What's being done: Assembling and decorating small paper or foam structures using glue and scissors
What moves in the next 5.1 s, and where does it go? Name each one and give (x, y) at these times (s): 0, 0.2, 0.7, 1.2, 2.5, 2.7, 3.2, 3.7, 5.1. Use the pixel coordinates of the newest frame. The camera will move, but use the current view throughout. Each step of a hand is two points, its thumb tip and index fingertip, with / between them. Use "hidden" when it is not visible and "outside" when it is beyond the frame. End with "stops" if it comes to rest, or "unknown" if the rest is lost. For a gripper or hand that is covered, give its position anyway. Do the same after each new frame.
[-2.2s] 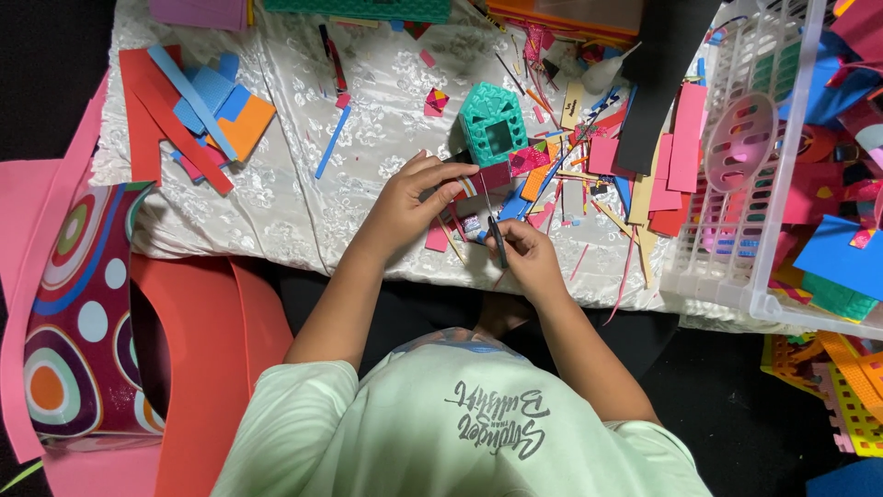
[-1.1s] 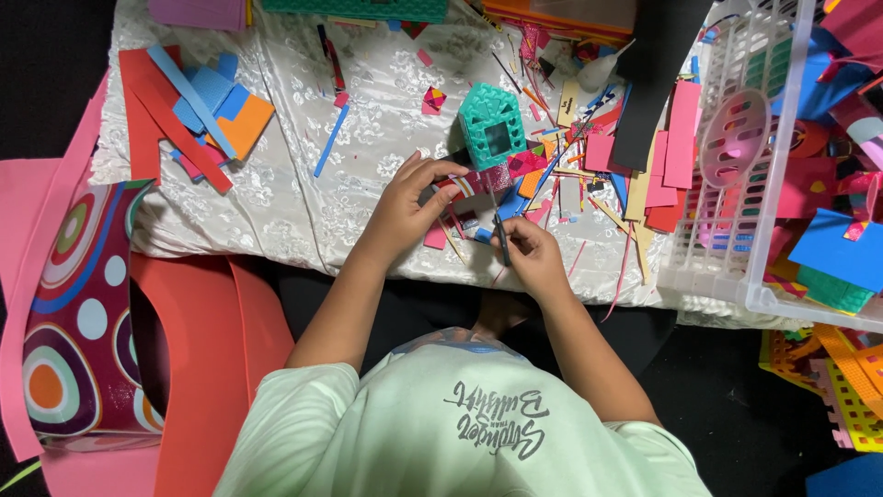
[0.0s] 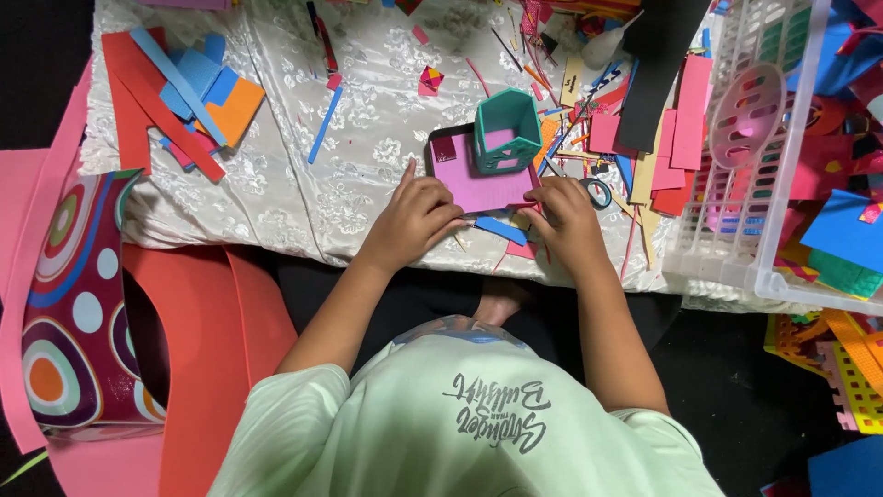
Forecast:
teal foam house on pink base: (491, 152) (508, 144) (567, 178) (595, 153) (543, 163) (523, 160) (511, 143) (500, 134) (509, 136)
white glue bottle: (602, 48) (602, 48) (602, 48) (602, 48) (602, 48) (602, 48) (602, 48) (602, 48) (584, 184)
left hand: (466, 223)/(459, 210) (465, 211)/(451, 187) (481, 224)/(468, 208) (511, 206)/(536, 193) (486, 206)/(476, 170) (480, 202)/(464, 168) (485, 195)/(461, 181) (470, 178)/(471, 169) (463, 173)/(483, 173)
right hand: (521, 209)/(526, 195) (526, 206)/(533, 197) (559, 218)/(570, 220) (558, 199)/(577, 189) (563, 209)/(581, 167) (556, 188)/(571, 148) (550, 153)/(558, 112) (621, 86)/(665, 49) (572, 187)/(571, 171)

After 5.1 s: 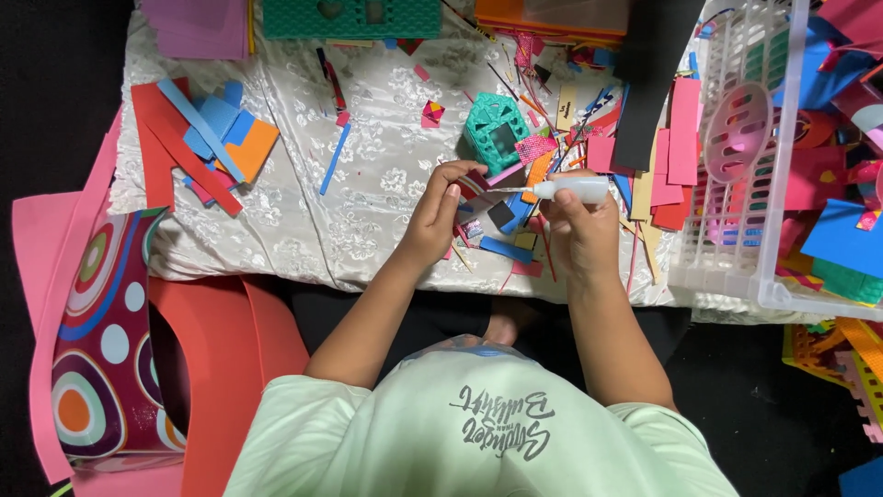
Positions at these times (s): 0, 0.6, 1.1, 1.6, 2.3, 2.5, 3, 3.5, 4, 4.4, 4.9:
white glue bottle: (574, 189) (543, 193) (534, 197) (540, 196) (560, 192) (561, 192) (561, 190) (536, 195) (621, 172) (629, 174) (606, 157)
left hand: (455, 182)/(474, 182) (446, 186)/(452, 205) (448, 188)/(452, 205) (451, 186)/(453, 206) (450, 185)/(452, 204) (448, 185)/(451, 203) (448, 184)/(451, 203) (449, 184)/(452, 203) (448, 191)/(458, 198) (464, 188)/(465, 187) (457, 180)/(455, 182)
right hand: (561, 191)/(560, 177) (523, 196)/(534, 189) (514, 202)/(523, 194) (518, 200)/(528, 190) (536, 191)/(545, 186) (534, 191)/(545, 186) (536, 191)/(545, 188) (514, 198)/(520, 198) (610, 167)/(622, 162) (623, 166)/(635, 161) (614, 148)/(637, 158)

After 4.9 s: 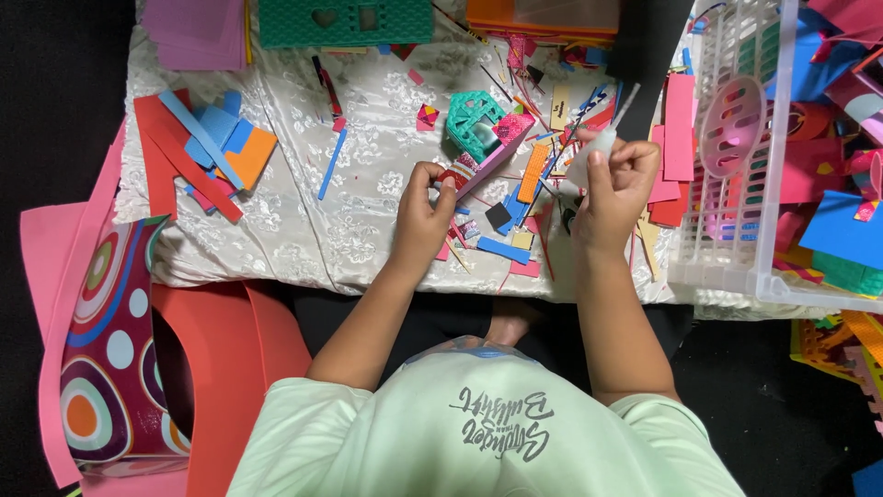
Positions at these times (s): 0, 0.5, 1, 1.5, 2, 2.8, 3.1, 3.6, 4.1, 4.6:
teal foam house on pink base: (481, 138) (481, 139) (480, 138) (480, 135) (487, 136) (495, 155) (492, 124) (473, 116) stops
white glue bottle: (592, 156) (595, 88) (602, 75) stops
left hand: (450, 183)/(448, 186) (450, 187)/(447, 180) (451, 183)/(447, 186) (461, 185)/(462, 159) (472, 188)/(482, 171) (476, 192)/(503, 178) (471, 195)/(475, 183) (416, 181)/(406, 144) (413, 163)/(403, 128) (413, 154)/(404, 117)
right hand: (599, 146)/(622, 156) (589, 95)/(614, 69) (493, 178)/(482, 170) (487, 172)/(470, 170) (515, 176)/(482, 166) (569, 204)/(572, 180) (580, 216)/(585, 196) (526, 189)/(535, 160) (519, 176)/(517, 144) (516, 184)/(513, 147)

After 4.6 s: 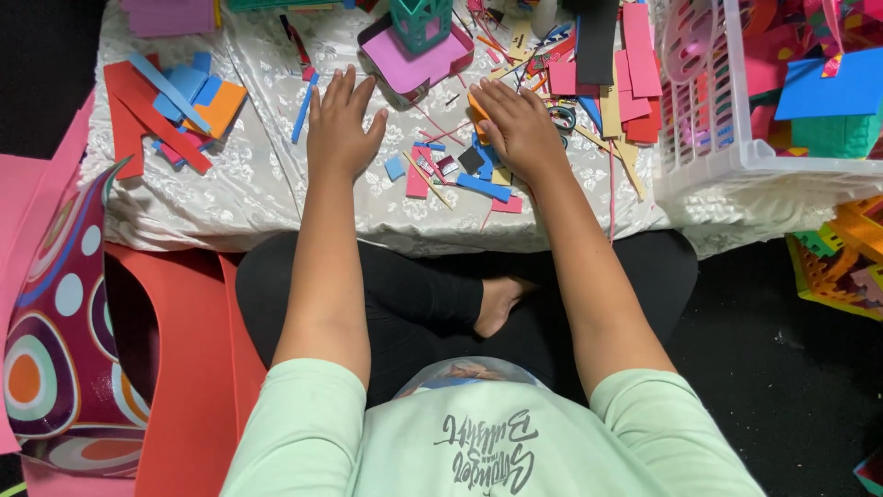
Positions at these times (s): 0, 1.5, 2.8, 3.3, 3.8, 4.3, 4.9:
teal foam house on pink base: (417, 39) (417, 39) (417, 39) (417, 39) (417, 39) (417, 39) (437, 50)
black foam sheet: (596, 30) outside outside outside outside stops
narrow red foam strip: hidden hidden hidden hidden (683, 18) (646, 37) (656, 50)
left hand: (381, 112)/(370, 78) (409, 112)/(390, 97) (412, 107)/(393, 83) (410, 108)/(392, 81) (410, 108)/(393, 82) (413, 113)/(393, 81) (408, 122)/(391, 85)
right hand: (479, 119)/(472, 86) (587, 60)/(589, 47) (593, 52)/(582, 38) (603, 36)/(605, 26) (706, 6)/(706, 12) (665, 17)/(678, 5) (683, 16)/(644, 15)

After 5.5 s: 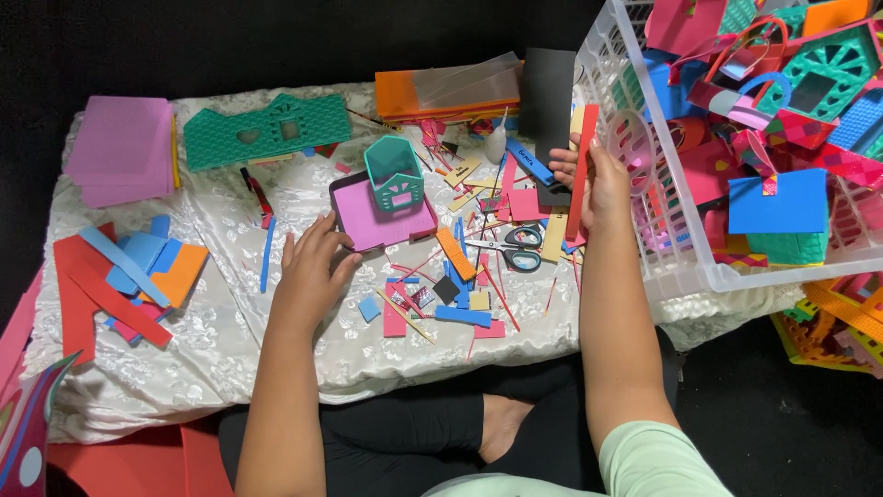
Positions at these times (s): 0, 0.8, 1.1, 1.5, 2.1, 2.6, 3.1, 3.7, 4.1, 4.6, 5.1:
narrow red foam strip: (581, 170) (544, 155) (547, 155) (553, 172) (516, 204) stops
dark pink foam rectangle: hidden hidden hidden hidden hidden hidden hidden (595, 225) (595, 225) (595, 213) (596, 202)
light pink foam rectangle: (527, 204) (527, 204) (527, 204) (527, 204) (527, 204) (527, 204) (527, 204) (581, 179) (558, 199) (549, 194) (549, 194)
long beige foam strip: (553, 235) (553, 235) (553, 237) (552, 234) (554, 203) (554, 203) (554, 203) (564, 190) (523, 253) stops
blue foam strip with lettering: (530, 162) (530, 162) (529, 164) (541, 147) (512, 154) stops
left hand: (360, 255)/(353, 248) (369, 264)/(346, 225) stops
right hand: (597, 141)/(575, 136) (558, 155)/(570, 131) (530, 184)/(552, 135) (566, 152)/(568, 130) (593, 205)/(595, 190) (568, 224)/(573, 201) (565, 257)/(575, 217) (610, 218)/(604, 203) (628, 212)/(626, 207) (578, 242)/(581, 213) (601, 245)/(607, 226)

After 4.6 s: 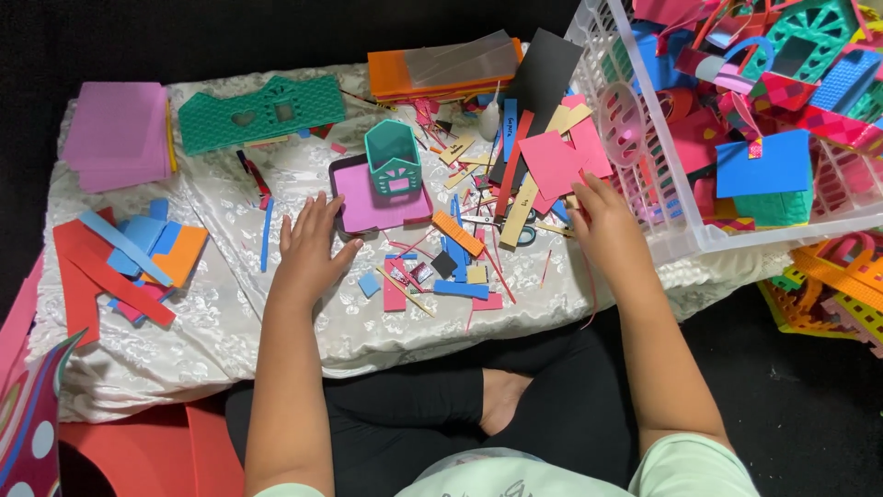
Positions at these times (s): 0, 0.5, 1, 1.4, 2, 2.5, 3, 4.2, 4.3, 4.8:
teal foam house on pink base: (385, 178) (385, 178) (385, 178) (385, 178) (385, 178) (385, 178) (389, 187) (380, 202) stops
dark pink foam rectangle: (590, 184) (590, 174) (590, 171) (596, 152) (577, 143) (568, 146) (499, 137) (387, 144) (387, 142) (387, 152)
right hand: (573, 215)/(575, 185) (595, 218)/(601, 198) (584, 215)/(598, 204) (616, 190)/(620, 199) (623, 178)/(619, 184) (618, 180)/(606, 179) (550, 167)/(546, 165) (433, 152)/(423, 139) (436, 151)/(422, 135) (433, 163)/(420, 150)

